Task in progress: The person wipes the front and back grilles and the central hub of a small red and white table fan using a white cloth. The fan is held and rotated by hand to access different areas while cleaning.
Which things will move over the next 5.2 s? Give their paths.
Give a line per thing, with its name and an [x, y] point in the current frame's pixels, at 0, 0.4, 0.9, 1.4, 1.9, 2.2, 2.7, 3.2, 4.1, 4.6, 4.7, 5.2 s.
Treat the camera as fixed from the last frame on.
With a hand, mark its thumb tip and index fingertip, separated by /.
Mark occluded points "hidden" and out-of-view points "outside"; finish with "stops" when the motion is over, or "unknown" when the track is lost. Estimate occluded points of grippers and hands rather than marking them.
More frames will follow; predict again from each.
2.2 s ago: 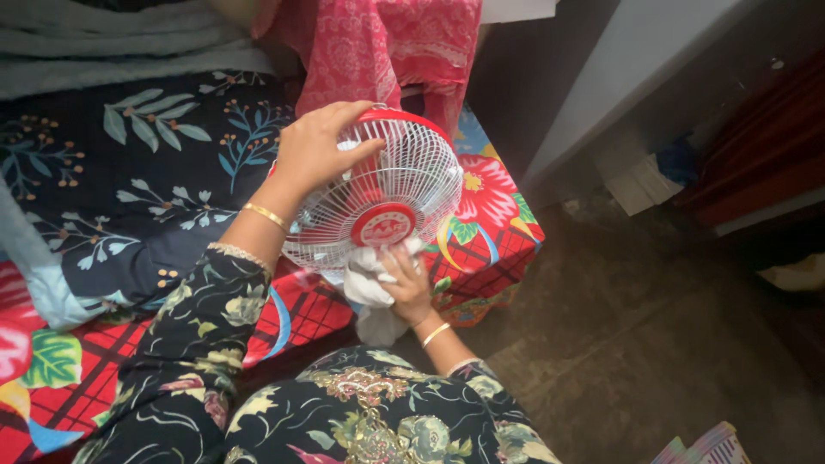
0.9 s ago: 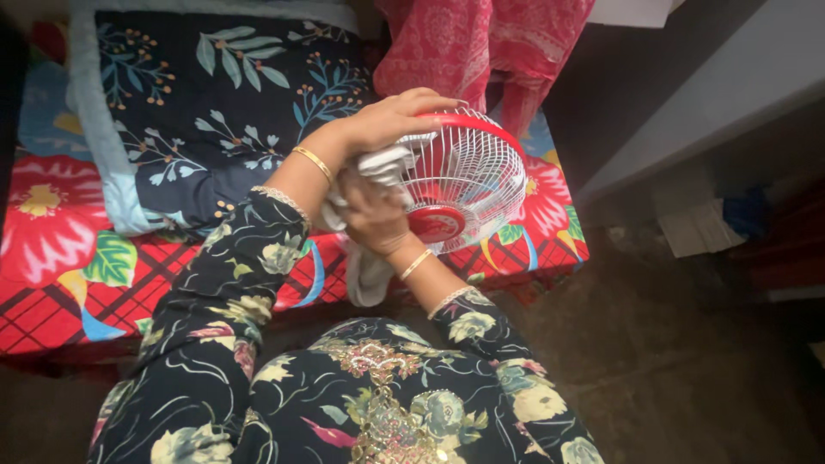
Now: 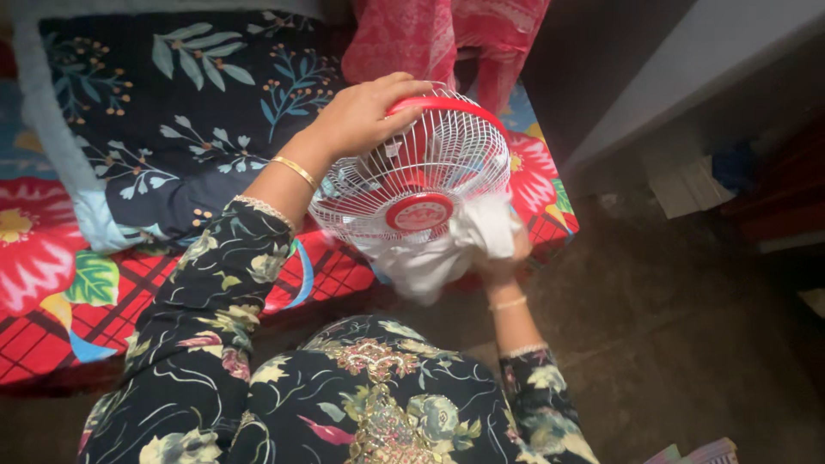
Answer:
red and white table fan: [410, 174] [415, 169] [410, 172] [403, 172] [405, 162] [408, 163] [404, 166] [407, 166] [402, 154] [405, 151] [403, 151] [407, 160]
white cloth: [458, 245] [439, 197] [454, 229] [434, 209] [487, 154] [469, 186] [460, 101] [452, 95] [392, 57] [465, 144] [466, 147] [519, 145]
left hand: [417, 113]/[425, 84] [415, 108]/[424, 83] [412, 108]/[405, 87] [425, 121]/[400, 85] [436, 132]/[405, 82] [433, 132]/[405, 85] [438, 136]/[403, 77] [443, 135]/[403, 78] [439, 135]/[392, 49] [438, 130]/[390, 46] [438, 130]/[391, 50] [433, 134]/[395, 73]
right hand: [474, 231]/[496, 212] [395, 211]/[435, 175] [445, 217]/[467, 187] [427, 194]/[446, 175] [481, 141]/[505, 116] [501, 115]/[504, 106] [440, 108]/[451, 75] [447, 102]/[451, 76] [390, 70]/[395, 66] [454, 86]/[450, 81] [460, 87]/[458, 82] [543, 116]/[541, 85]

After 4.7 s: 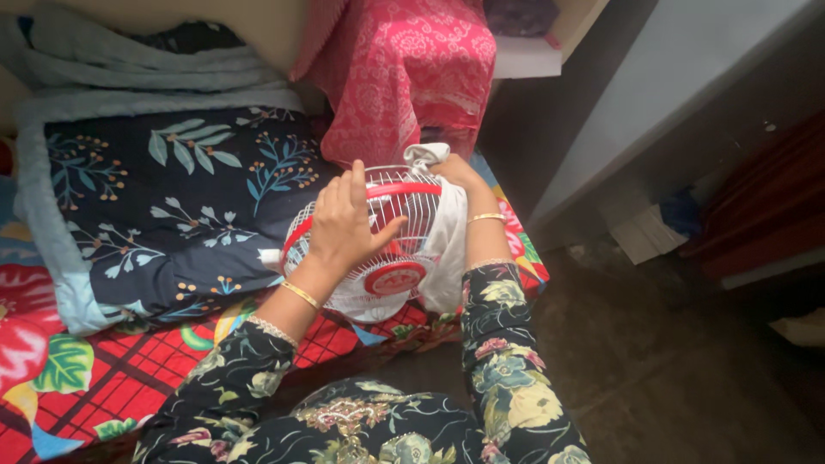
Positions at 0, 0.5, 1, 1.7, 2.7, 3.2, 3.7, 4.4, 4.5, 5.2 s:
red and white table fan: [374, 241] [378, 248] [381, 252] [376, 244] [375, 232] [368, 231] stops
white cloth: [441, 222] [480, 223] [421, 279] [418, 242] [363, 300] [378, 255] [383, 330] [382, 316] [385, 315] [367, 328]
left hand: [404, 220]/[356, 161] [400, 223]/[362, 177] [391, 213]/[362, 177] [387, 204]/[363, 178] [355, 167]/[339, 166] [352, 164]/[337, 162] [359, 175]/[336, 149] [368, 204]/[358, 152] [368, 205]/[358, 156] [363, 194]/[364, 161]
right hand: [429, 171]/[427, 167] [497, 198]/[491, 172] [406, 267]/[430, 250] [406, 241]/[440, 212] [367, 293]/[363, 286] [372, 248]/[384, 215] [393, 323]/[394, 318] [402, 314]/[391, 299] [401, 314]/[395, 302] [385, 343]/[383, 335]

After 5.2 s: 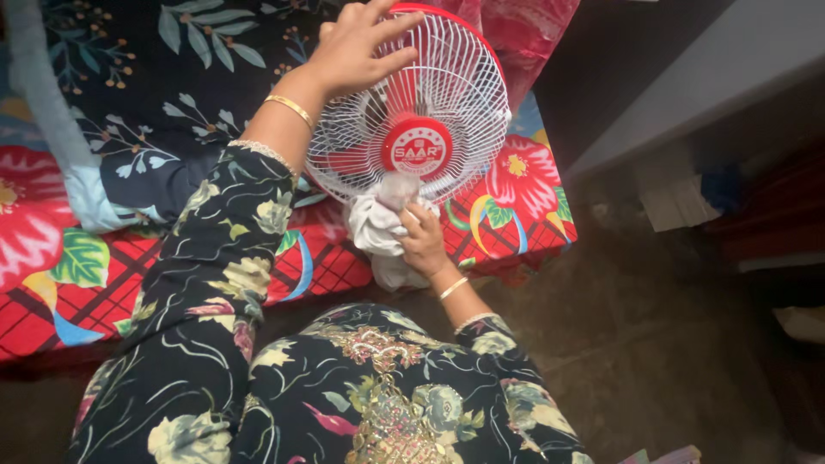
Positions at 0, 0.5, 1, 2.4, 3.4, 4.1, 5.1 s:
red and white table fan: [407, 110] [418, 109] [417, 108] [437, 98] [436, 95] [449, 114] [414, 117]
white cloth: [383, 226] [346, 179] [390, 248] [405, 194] [452, 127] [429, 172] [407, 190]
left hand: [410, 61]/[418, 20] [418, 54]/[426, 23] [421, 73]/[426, 16] [414, 61]/[417, 1] [421, 83]/[416, 8] [427, 79]/[434, 31] [391, 56]/[356, 9]
right hand: [399, 243]/[398, 235] [338, 172]/[321, 155] [408, 254]/[403, 246] [411, 201]/[415, 180] [453, 118]/[478, 103] [428, 177]/[432, 158] [398, 180]/[398, 165]

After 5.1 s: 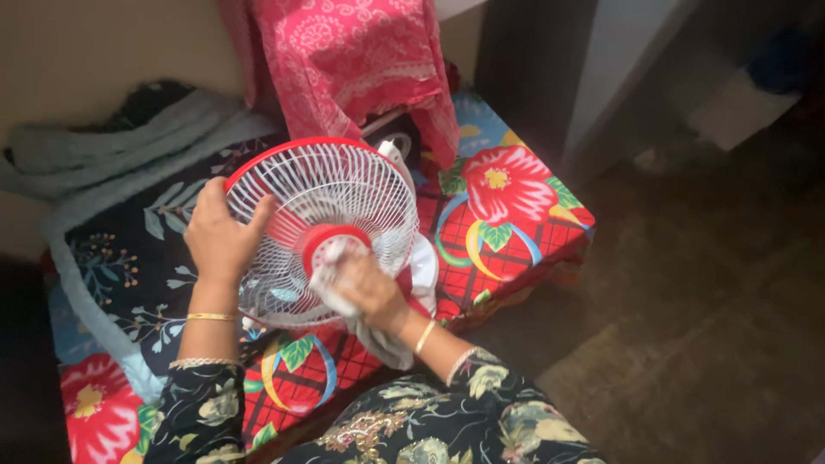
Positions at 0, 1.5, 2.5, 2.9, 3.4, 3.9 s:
red and white table fan: [325, 232] [308, 249] [268, 255] [250, 253] stops
white cloth: [351, 296] [374, 253] [365, 282] [334, 212] [352, 263] [309, 217]
left hand: [273, 202]/[227, 185] [281, 236]/[232, 194] [219, 220]/[171, 214] [293, 225]/[257, 191] [284, 231]/[242, 198] [286, 235]/[242, 201]
right hand: [340, 291]/[329, 281] [370, 257]/[367, 233] [361, 285]/[360, 248] [339, 211]/[326, 174] [346, 221]/[348, 205] [296, 219]/[289, 189]

